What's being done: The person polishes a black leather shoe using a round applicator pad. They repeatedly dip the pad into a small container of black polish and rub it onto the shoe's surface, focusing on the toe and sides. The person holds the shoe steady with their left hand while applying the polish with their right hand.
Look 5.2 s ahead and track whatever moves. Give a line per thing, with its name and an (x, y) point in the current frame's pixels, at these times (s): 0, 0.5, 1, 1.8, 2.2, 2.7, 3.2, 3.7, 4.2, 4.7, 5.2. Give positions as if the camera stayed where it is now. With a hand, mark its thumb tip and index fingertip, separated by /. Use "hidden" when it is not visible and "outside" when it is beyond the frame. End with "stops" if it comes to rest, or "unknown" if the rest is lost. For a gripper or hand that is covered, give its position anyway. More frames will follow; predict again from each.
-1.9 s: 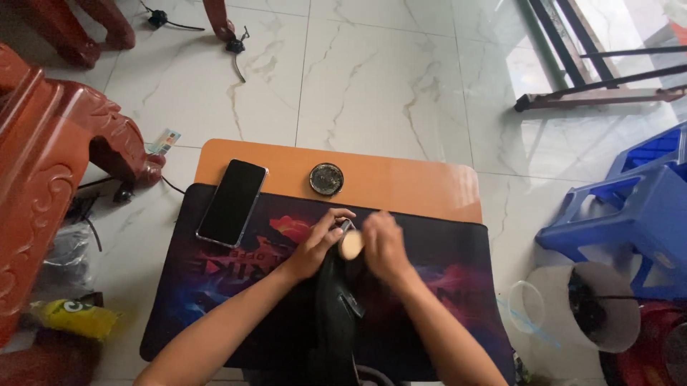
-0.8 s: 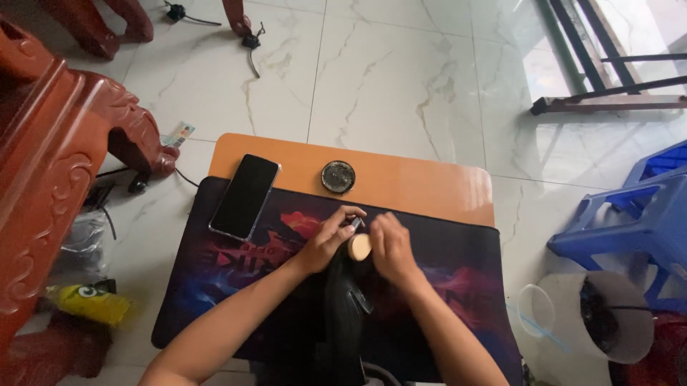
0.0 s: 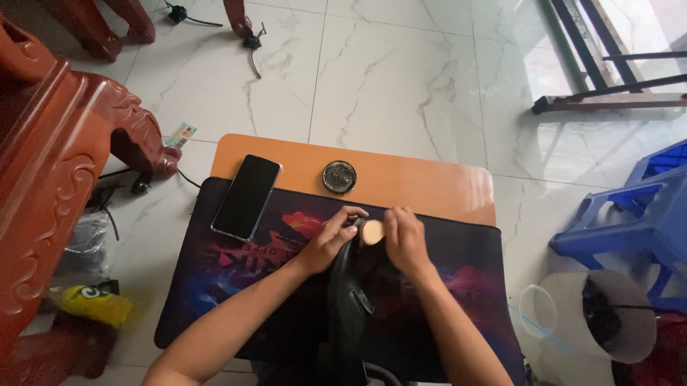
round wooden applicator brush: (372, 232) (361, 251) (368, 236) (355, 265) (363, 246) (357, 257) (368, 235) (352, 265) (362, 235) (349, 279) (358, 254)
right hand: (385, 216)/(387, 234) (378, 224)/(378, 239) (381, 221)/(380, 237) (366, 232)/(370, 241) (374, 222)/(379, 235) (368, 226)/(376, 240) (378, 213)/(383, 227) (359, 232)/(361, 230) (366, 211)/(368, 211) (353, 234)/(359, 222) (366, 217)/(365, 206)

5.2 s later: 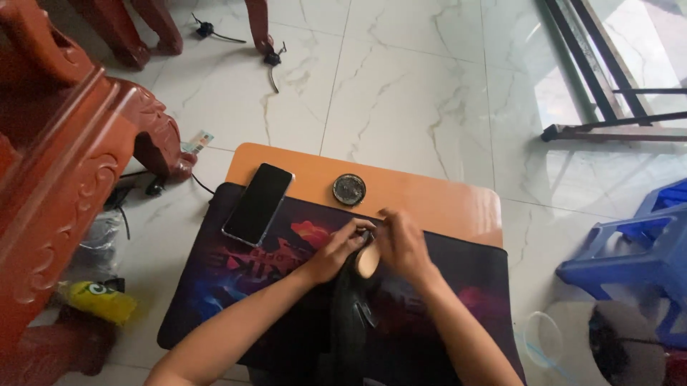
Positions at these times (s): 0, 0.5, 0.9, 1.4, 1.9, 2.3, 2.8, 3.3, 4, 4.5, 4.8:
round wooden applicator brush: (368, 262) (377, 241) (371, 256) (378, 242) (369, 259) (371, 249) (371, 249) (372, 247) (363, 265) (356, 282) (352, 285)
right hand: (377, 226)/(376, 215) (386, 216)/(386, 211) (382, 221)/(380, 215) (389, 216)/(385, 206) (380, 220)/(377, 223) (383, 221)/(387, 232) (380, 223)/(386, 244) (384, 218)/(389, 241) (376, 229)/(380, 236) (363, 238)/(373, 247) (361, 245)/(375, 251)

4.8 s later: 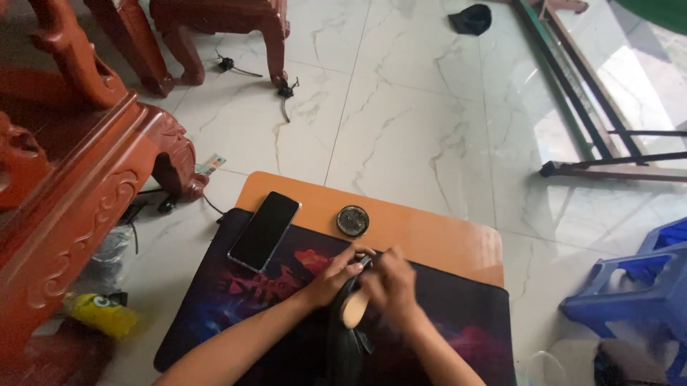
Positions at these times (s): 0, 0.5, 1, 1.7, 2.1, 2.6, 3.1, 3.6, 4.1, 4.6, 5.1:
round wooden applicator brush: (354, 309) (373, 270) (371, 278) (381, 261) (375, 271) (371, 282) (368, 282) (377, 268) (375, 259) (377, 266) (368, 284)
right hand: (364, 268)/(377, 275) (378, 251)/(393, 264) (379, 250)/(393, 264) (389, 242)/(400, 259) (382, 249)/(393, 263) (381, 249)/(392, 266) (378, 247)/(387, 267) (386, 242)/(397, 269) (387, 249)/(388, 249) (380, 247)/(390, 271) (371, 267)/(383, 240)

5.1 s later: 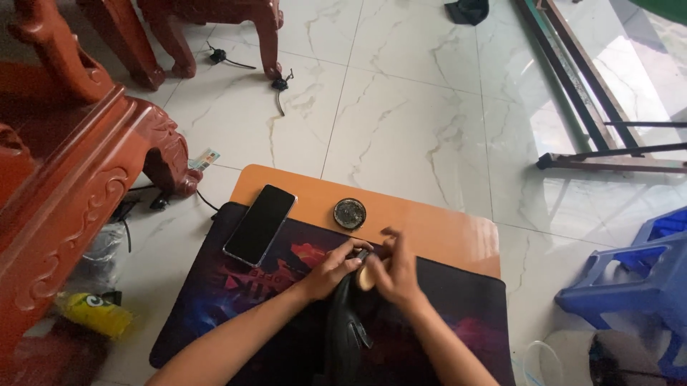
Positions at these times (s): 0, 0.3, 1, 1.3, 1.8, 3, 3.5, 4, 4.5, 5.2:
black leather shoe: (346, 330) (346, 329) (345, 330) (345, 330) (347, 331) (345, 329) (346, 309) (346, 306) (347, 300) (342, 299)
round wooden applicator brush: (365, 278) (371, 267) (359, 297) (362, 286) (368, 270) (356, 318) (365, 289) (366, 304) (370, 281) (373, 315)
left hand: (362, 260)/(375, 247) (361, 260)/(373, 247) (356, 259)/(372, 245) (362, 259)/(374, 246) (361, 258)/(374, 246) (356, 258)/(370, 248) (354, 259)/(368, 233) (350, 269)/(370, 231) (341, 265)/(369, 230) (337, 262)/(367, 233)
right hand: (368, 260)/(380, 233) (373, 254)/(385, 228) (360, 271)/(364, 238) (364, 266)/(368, 234) (374, 254)/(379, 227) (359, 290)/(369, 299) (370, 271)/(376, 285) (369, 287)/(376, 302) (374, 274)/(376, 290) (374, 315)/(382, 319)

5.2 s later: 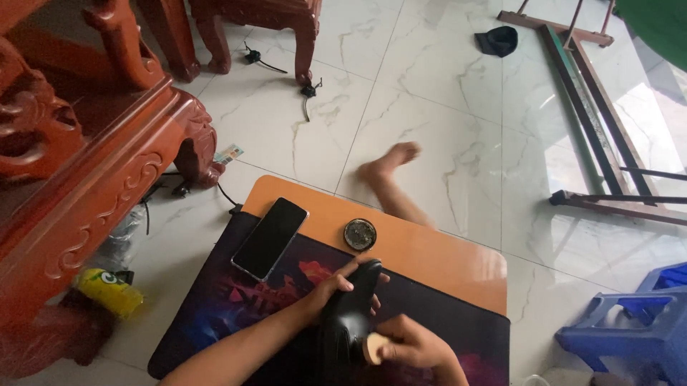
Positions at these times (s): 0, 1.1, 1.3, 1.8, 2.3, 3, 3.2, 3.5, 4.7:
black leather shoe: (346, 328) (350, 355) (355, 355) (345, 345) (349, 344) (348, 345) (349, 346) (347, 351) (347, 355)
round wooden applicator brush: (375, 348) (387, 313) (391, 301) (384, 299) (399, 285) (373, 321) (374, 314) (388, 296) (406, 296)
left hand: (345, 290)/(377, 263) (351, 318)/(380, 294) (353, 315)/(379, 290) (362, 290)/(370, 274) (370, 299)/(376, 279) (362, 295)/(372, 276) (362, 293)/(371, 276) (362, 298)/(371, 282) (336, 350)/(377, 298)
right hand: (377, 349)/(384, 354) (398, 316)/(383, 311) (402, 304)/(389, 303) (393, 309)/(392, 326) (402, 302)/(404, 325) (388, 320)/(393, 336) (383, 324)/(387, 342) (392, 315)/(389, 329) (414, 307)/(425, 337)

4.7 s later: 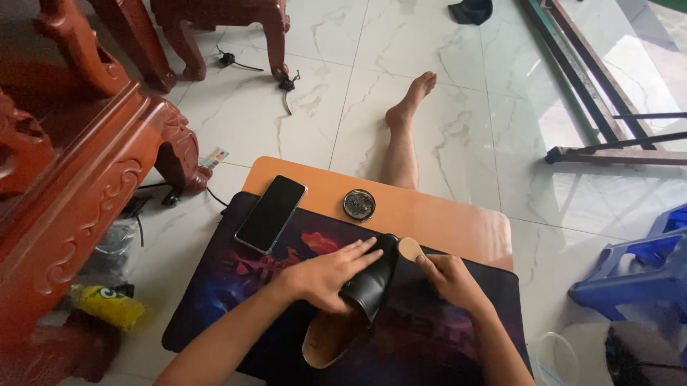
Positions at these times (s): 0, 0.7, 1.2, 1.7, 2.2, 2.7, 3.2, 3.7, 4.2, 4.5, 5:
black leather shoe: (355, 298) (375, 282) (372, 285) (373, 285) (373, 285) (388, 289) (390, 307) stops
round wooden applicator brush: (410, 250) (419, 262) (421, 251) (395, 283) (404, 285) (423, 265) (426, 249) (426, 236) stops
round tin of black polish: (359, 204) (359, 204) (359, 204) (359, 204) (359, 204) (359, 204) (359, 204) (366, 201) (367, 190) (370, 196) (369, 185)
left hand: (346, 302)/(380, 250) (360, 273)/(381, 243) (352, 275)/(377, 244) (349, 276)/(376, 245) (349, 281)/(378, 246) (366, 300)/(390, 259) (361, 290)/(384, 270) (369, 223)/(357, 186) (374, 210)/(360, 175) (378, 215)/(364, 182) (379, 201)/(360, 173)
right hand: (419, 258)/(433, 286) (431, 256)/(434, 285) (434, 257)/(431, 280) (406, 283)/(419, 304) (417, 279)/(421, 296) (436, 274)/(440, 290) (437, 259)/(441, 278) (437, 247)/(444, 270) (436, 244)/(443, 267) (436, 243)/(444, 265) (434, 244)/(439, 263)

